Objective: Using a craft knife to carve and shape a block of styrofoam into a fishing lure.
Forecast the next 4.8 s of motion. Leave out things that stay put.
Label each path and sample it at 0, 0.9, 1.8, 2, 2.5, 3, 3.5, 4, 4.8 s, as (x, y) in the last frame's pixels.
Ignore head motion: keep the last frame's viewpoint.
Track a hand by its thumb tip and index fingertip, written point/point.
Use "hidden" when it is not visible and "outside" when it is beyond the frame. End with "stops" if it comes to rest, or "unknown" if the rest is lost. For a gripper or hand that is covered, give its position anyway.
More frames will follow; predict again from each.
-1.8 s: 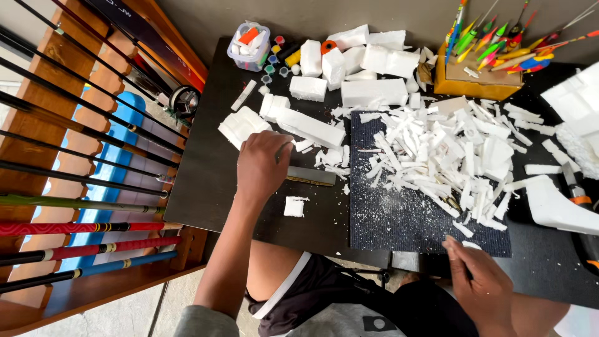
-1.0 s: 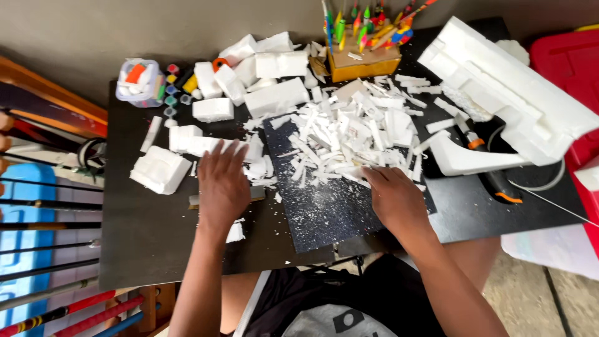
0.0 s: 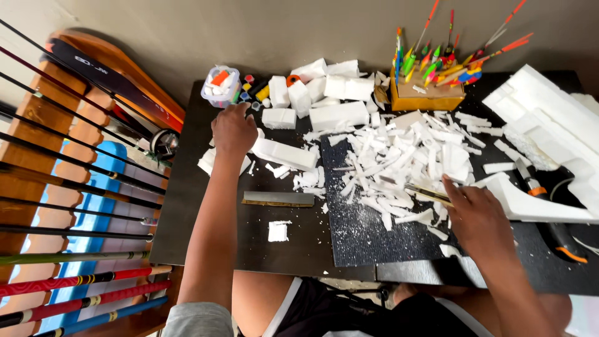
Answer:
craft knife with pale yellow handle: (429, 194) (376, 193) (397, 214) (409, 215) (417, 224) (402, 230) (402, 233) (404, 233) (403, 243)
small white styrofoam block: (278, 92) (284, 89) (382, 212) (376, 214) (368, 206) (372, 212) (365, 215) (368, 212) (369, 216)
left hand: (250, 116)/(247, 102) (286, 115)/(267, 69) (369, 208)/(365, 194) (374, 219)/(365, 196) (370, 220)/(362, 193) (362, 210)/(368, 194) (365, 232)/(351, 203) (377, 219)/(362, 191) (374, 226)/(360, 203)
right hand: (450, 205)/(445, 177) (378, 213)/(369, 213) (394, 250)/(391, 222) (400, 252)/(399, 224) (406, 260)/(405, 228) (403, 264)/(399, 235) (398, 263)/(396, 231) (399, 260)/(397, 232) (396, 276)/(392, 249)

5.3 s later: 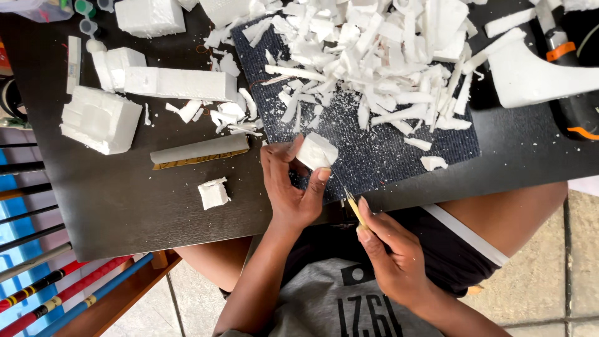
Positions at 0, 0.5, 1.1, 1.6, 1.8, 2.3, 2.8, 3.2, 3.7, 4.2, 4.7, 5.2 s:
craft knife with pale yellow handle: (351, 200) (345, 192) (349, 197) (344, 186) (346, 191) (341, 180) (342, 178) (344, 187) (348, 182) (357, 193) (378, 171) (381, 171)
left hand: (324, 171)/(300, 139) (324, 170)/(300, 139) (327, 171)/(300, 142) (327, 171)/(302, 144) (326, 171)/(300, 142) (325, 170)/(300, 142) (326, 171)/(300, 145) (323, 171)/(298, 145) (322, 170)/(296, 142) (305, 171)/(288, 138) (312, 172)/(299, 143) (305, 157)/(298, 138)
right hand: (363, 235)/(361, 204) (357, 228)/(354, 202) (363, 235)/(360, 206) (356, 221)/(353, 192) (360, 226)/(354, 197) (356, 212)/(349, 186) (352, 201)/(351, 180) (356, 212)/(354, 194) (352, 199)/(349, 181) (374, 220)/(369, 202) (390, 199)/(385, 178) (394, 200)/(389, 175)

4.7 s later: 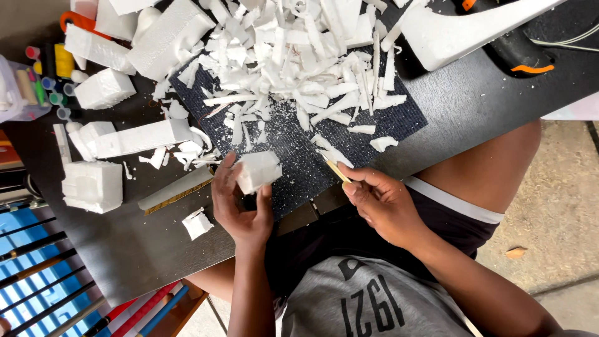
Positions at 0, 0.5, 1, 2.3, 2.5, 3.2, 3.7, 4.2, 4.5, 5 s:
craft knife with pale yellow handle: (333, 167) (322, 169) (295, 191) (288, 178) (286, 176) (301, 182) (305, 179) (320, 189) (326, 181) (301, 196)
small white styrofoam block: (258, 171) (252, 160) (256, 165) (258, 160) (257, 161) (259, 160) (260, 159) (254, 160) (252, 165) (257, 169)
left hand: (256, 187)/(240, 164) (252, 174)/(236, 161) (261, 177)/(247, 167) (264, 174)/(251, 166) (264, 174)/(249, 166) (267, 172)/(252, 165) (267, 171)/(252, 164) (251, 172)/(241, 162) (254, 179)/(246, 169) (267, 179)/(247, 176)
right hand: (350, 190)/(343, 171) (340, 193)/(333, 170) (318, 214)/(304, 191) (307, 206)/(297, 181) (305, 201)/(296, 178) (323, 203)/(310, 185) (325, 198)/(312, 183) (343, 207)/(332, 190) (347, 198)/(336, 183) (325, 221)/(309, 197)

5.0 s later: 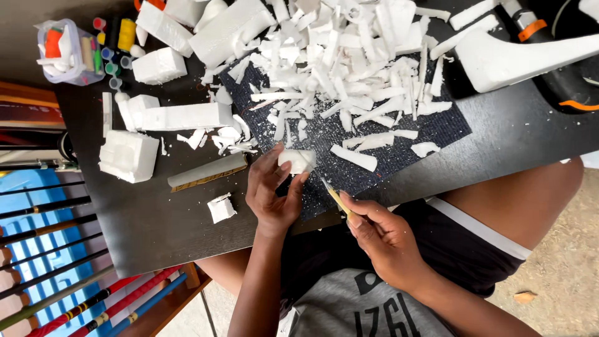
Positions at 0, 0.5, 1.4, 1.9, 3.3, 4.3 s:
craft knife with pale yellow handle: (334, 195) (336, 198) (331, 182) (332, 177) (340, 200) (326, 185)
right hand: (355, 222)/(341, 196) (356, 225)/(345, 200) (351, 203)/(340, 186) (352, 199)/(341, 181) (362, 227)/(349, 202) (344, 208)/(333, 187)

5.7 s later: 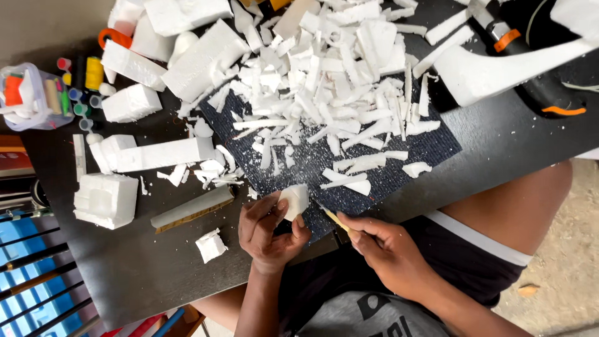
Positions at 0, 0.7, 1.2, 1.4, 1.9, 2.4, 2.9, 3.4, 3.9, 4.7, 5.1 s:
craft knife with pale yellow handle: (331, 215) (358, 201) (333, 237) (329, 238) (329, 240) (329, 241) (336, 238) (333, 229) (331, 223) (340, 225) (350, 209)
small white styrofoam block: (294, 201) (294, 204) (295, 210) (295, 212) (294, 213) (293, 214) (292, 214) (293, 212) (293, 213) (292, 212) (285, 206)
left hand: (297, 216)/(283, 205) (289, 221)/(285, 202) (299, 223)/(283, 213) (300, 225)/(279, 212) (300, 226)/(280, 210) (299, 227)/(280, 211) (299, 224)/(280, 212) (298, 224)/(278, 210) (299, 225)/(279, 211) (293, 224)/(274, 209) (284, 225)/(272, 210)
right hand: (352, 234)/(336, 217) (377, 230)/(364, 207) (363, 267)/(345, 236) (355, 266)/(336, 242) (353, 268)/(336, 244) (356, 270)/(337, 242) (362, 264)/(344, 237) (358, 253)/(342, 229) (353, 244)/(339, 223) (364, 246)/(349, 227) (376, 236)/(361, 209)

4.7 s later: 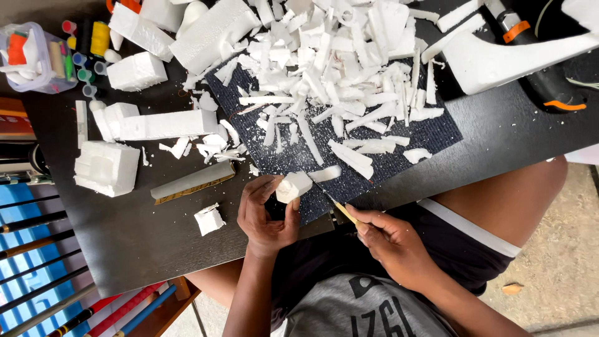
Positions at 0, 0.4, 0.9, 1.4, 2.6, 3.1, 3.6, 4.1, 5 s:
craft knife with pale yellow handle: (339, 206) (351, 189) (356, 202) (352, 196) (325, 216) (325, 214) (329, 216) (314, 200) (323, 204)
small white styrofoam block: (294, 186) (288, 179) stops
right hand: (362, 227)/(347, 209) (375, 217)/(361, 191) (379, 226)/(365, 204) (373, 224)/(361, 197) (345, 245)/(330, 217) (347, 242)/(331, 216) (353, 245)/(338, 217) (332, 226)/(320, 202) (341, 224)/(330, 204)

